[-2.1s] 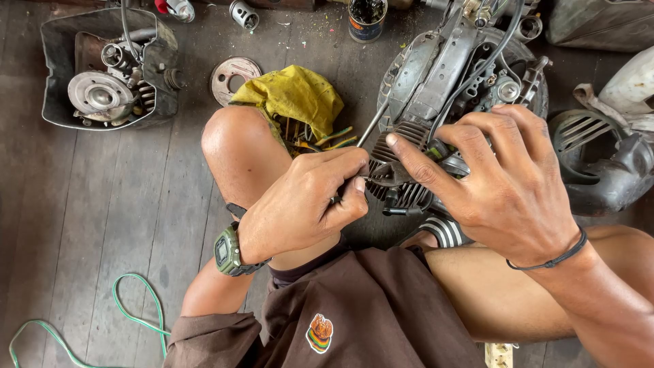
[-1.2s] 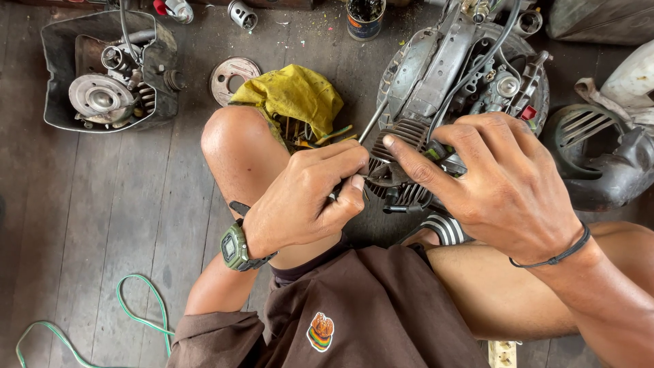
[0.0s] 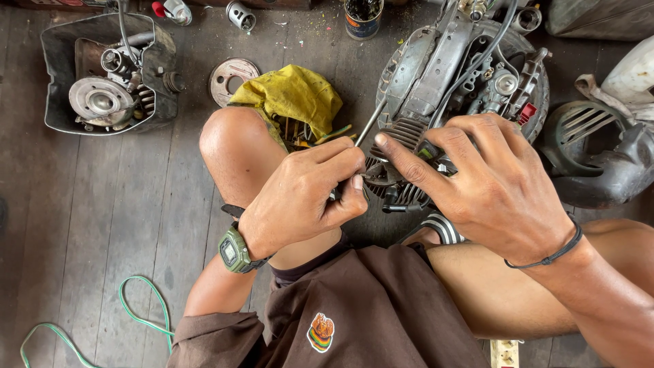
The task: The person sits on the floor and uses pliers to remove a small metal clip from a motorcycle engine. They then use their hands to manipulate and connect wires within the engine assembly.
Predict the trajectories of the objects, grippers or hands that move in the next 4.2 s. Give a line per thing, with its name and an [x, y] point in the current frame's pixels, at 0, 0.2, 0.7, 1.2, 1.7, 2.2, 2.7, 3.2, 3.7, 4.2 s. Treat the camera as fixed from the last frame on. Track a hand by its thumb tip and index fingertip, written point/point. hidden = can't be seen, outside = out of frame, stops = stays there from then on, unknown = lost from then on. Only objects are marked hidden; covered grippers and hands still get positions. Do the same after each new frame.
left hand: [354, 183]/[353, 179] [354, 185]/[354, 180] [348, 183]/[348, 178] [349, 182]/[341, 188] [353, 187]/[348, 187] [354, 182]/[356, 180] [351, 183]/[351, 184] [353, 187]/[353, 182] stops

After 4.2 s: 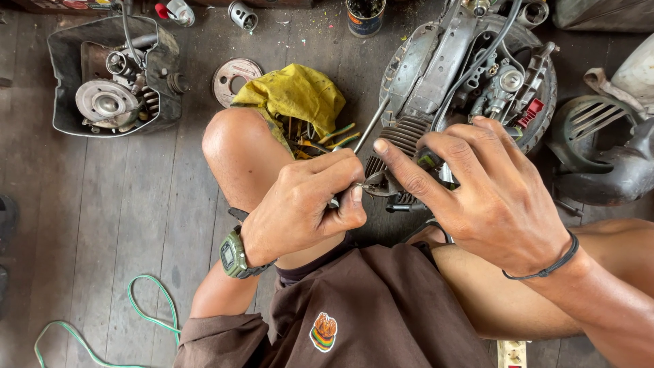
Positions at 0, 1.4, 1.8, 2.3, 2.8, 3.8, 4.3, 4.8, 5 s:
small metal wire clip: [363, 186] [361, 189] [360, 188] [362, 188] [360, 183] [363, 168] [367, 173] [366, 189] [365, 190]
left hand: [352, 196]/[353, 188] [353, 198]/[350, 195] [355, 198]/[345, 196] [357, 195]/[352, 196] [351, 189]/[349, 193] [358, 173]/[361, 184] [359, 176]/[358, 185] [360, 194]/[357, 191] [360, 195]/[359, 192]
right hand: [425, 177]/[384, 143] [409, 200]/[386, 154] [411, 194]/[383, 151] [415, 184]/[381, 143] [411, 183]/[385, 138] [408, 197]/[384, 140] [412, 195]/[381, 143] [414, 185]/[383, 147] [421, 180]/[382, 148]

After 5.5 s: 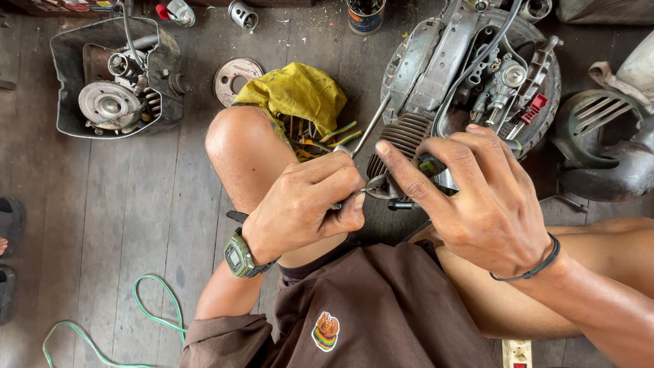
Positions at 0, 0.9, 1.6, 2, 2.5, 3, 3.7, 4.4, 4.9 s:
pliers with black and green handles: [392, 188] [392, 192] [393, 192] [393, 192] [395, 195] [396, 196] [397, 200] [402, 171] [398, 181]
small metal wire clip: [365, 189] [365, 193] [365, 193] [366, 192] [366, 195] [367, 197] [370, 200] [363, 176] [367, 180]
left hand: [359, 195]/[354, 192] [359, 197]/[352, 195] [359, 198]/[352, 197] [360, 196]/[355, 197] [361, 198]/[356, 197] [361, 198]/[360, 199] [369, 204]/[361, 205] [352, 176]/[345, 187] [356, 184]/[351, 191]
right hand: [424, 179]/[383, 146] [422, 178]/[383, 152] [422, 180]/[383, 151] [423, 178]/[384, 150] [421, 181]/[383, 150] [423, 182]/[390, 148] [420, 192]/[402, 167] [416, 189]/[391, 142] [433, 176]/[386, 136]

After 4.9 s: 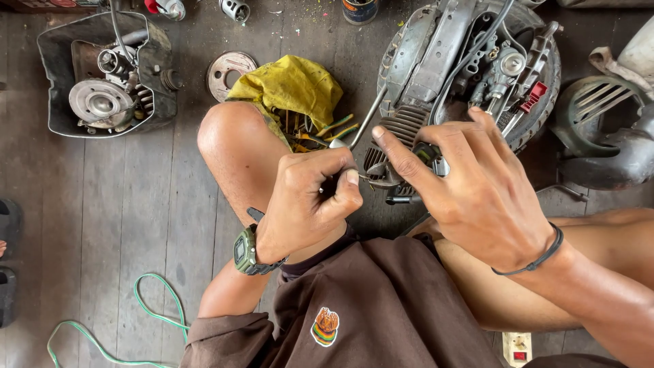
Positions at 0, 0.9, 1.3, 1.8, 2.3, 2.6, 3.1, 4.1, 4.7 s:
pliers with black and green handles: [393, 176] [394, 187] [396, 191] [400, 180] [401, 185] [401, 186] [400, 172] [405, 158] [409, 159]
small metal wire clip: [362, 176] [364, 186] [367, 191] [371, 173] hidden hidden hidden [366, 153] [377, 152]
left hand: [351, 180]/[345, 187] [358, 192]/[353, 192] [366, 196]/[358, 198] [444, 197]/[428, 125] [439, 182]/[441, 149] [441, 182]/[440, 150] [437, 177]/[436, 137] [370, 162]/[374, 149] [378, 162]/[371, 161]
right hand: [429, 170]/[380, 130] [422, 178]/[381, 139] [427, 177]/[391, 141] [413, 182]/[405, 155] [414, 184]/[402, 164] [411, 184]/[403, 168] [414, 187]/[397, 166] [403, 174]/[395, 129] [447, 145]/[405, 101]

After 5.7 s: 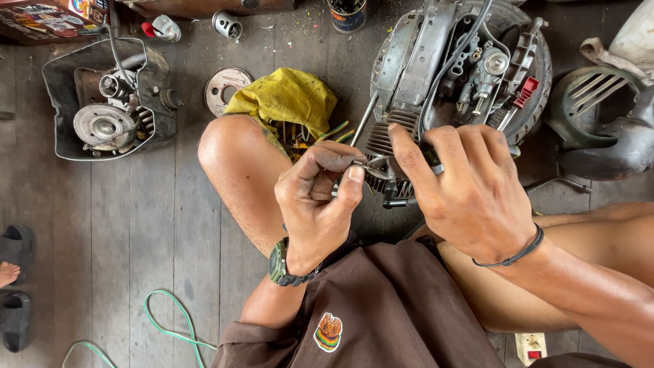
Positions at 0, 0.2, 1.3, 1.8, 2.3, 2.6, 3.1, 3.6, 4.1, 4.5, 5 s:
pliers with black and green handles: [393, 170] [392, 173] [396, 180] [397, 175] [401, 179] [400, 184] [405, 173] [400, 176] [402, 185] [402, 188] [418, 195]
small metal wire clip: [362, 165] [361, 167] [364, 179] [369, 175] [371, 178] [370, 179] [365, 175] [372, 178] [372, 183] [372, 183] [373, 177]
left hand: [360, 173]/[349, 178] [358, 177]/[343, 180] [362, 181]/[365, 175] [365, 177]/[366, 174] [366, 180]/[371, 173] [367, 183]/[370, 175] [359, 175]/[360, 175] [364, 181]/[368, 176] [365, 186]/[374, 179] [368, 186]/[373, 179] [364, 166]/[366, 169]
right hand: [424, 161]/[398, 121] [420, 168]/[397, 132] [422, 168]/[395, 148] [426, 169]/[400, 148] [425, 164]/[405, 145] [419, 188]/[406, 167] [439, 176]/[400, 139] [429, 172]/[394, 139] [423, 185]/[400, 155] [418, 201]/[401, 175] [410, 214]/[410, 227]

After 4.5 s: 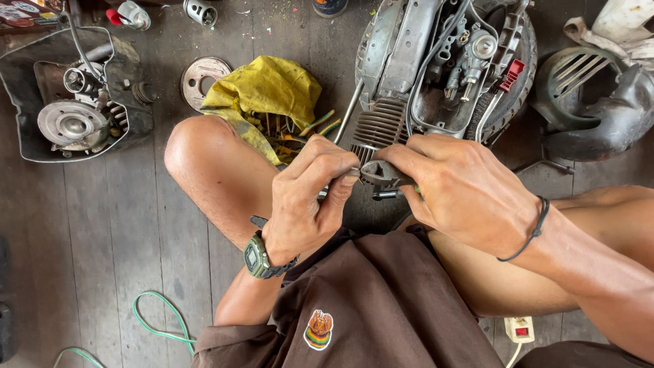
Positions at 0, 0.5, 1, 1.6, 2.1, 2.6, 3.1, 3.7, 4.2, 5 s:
pliers with black and green handles: [389, 174] [406, 180] [401, 185] [402, 194] [404, 198] [404, 197] [400, 189] [396, 201] [388, 189] [393, 182]
small metal wire clip: [358, 171] [358, 164] [359, 157] [366, 170] [366, 174] [365, 172] [360, 164] [359, 162] [358, 160] [365, 161]
left hand: [354, 173]/[358, 166] [348, 153]/[350, 156] [348, 154]/[356, 157] [357, 165]/[363, 171] [360, 169]/[368, 173] [358, 169]/[367, 171] [353, 161]/[359, 164] [303, 133]/[310, 131] [347, 159]/[357, 152] [356, 166]/[358, 153]
right hand: [406, 187]/[388, 160] [397, 200]/[398, 214] [387, 207]/[375, 223] [395, 221]/[386, 242] [396, 226]/[372, 236] [396, 225]/[370, 237] [384, 216]/[391, 239] [391, 222]/[382, 230] [377, 205]/[371, 231] [381, 200]/[382, 222]

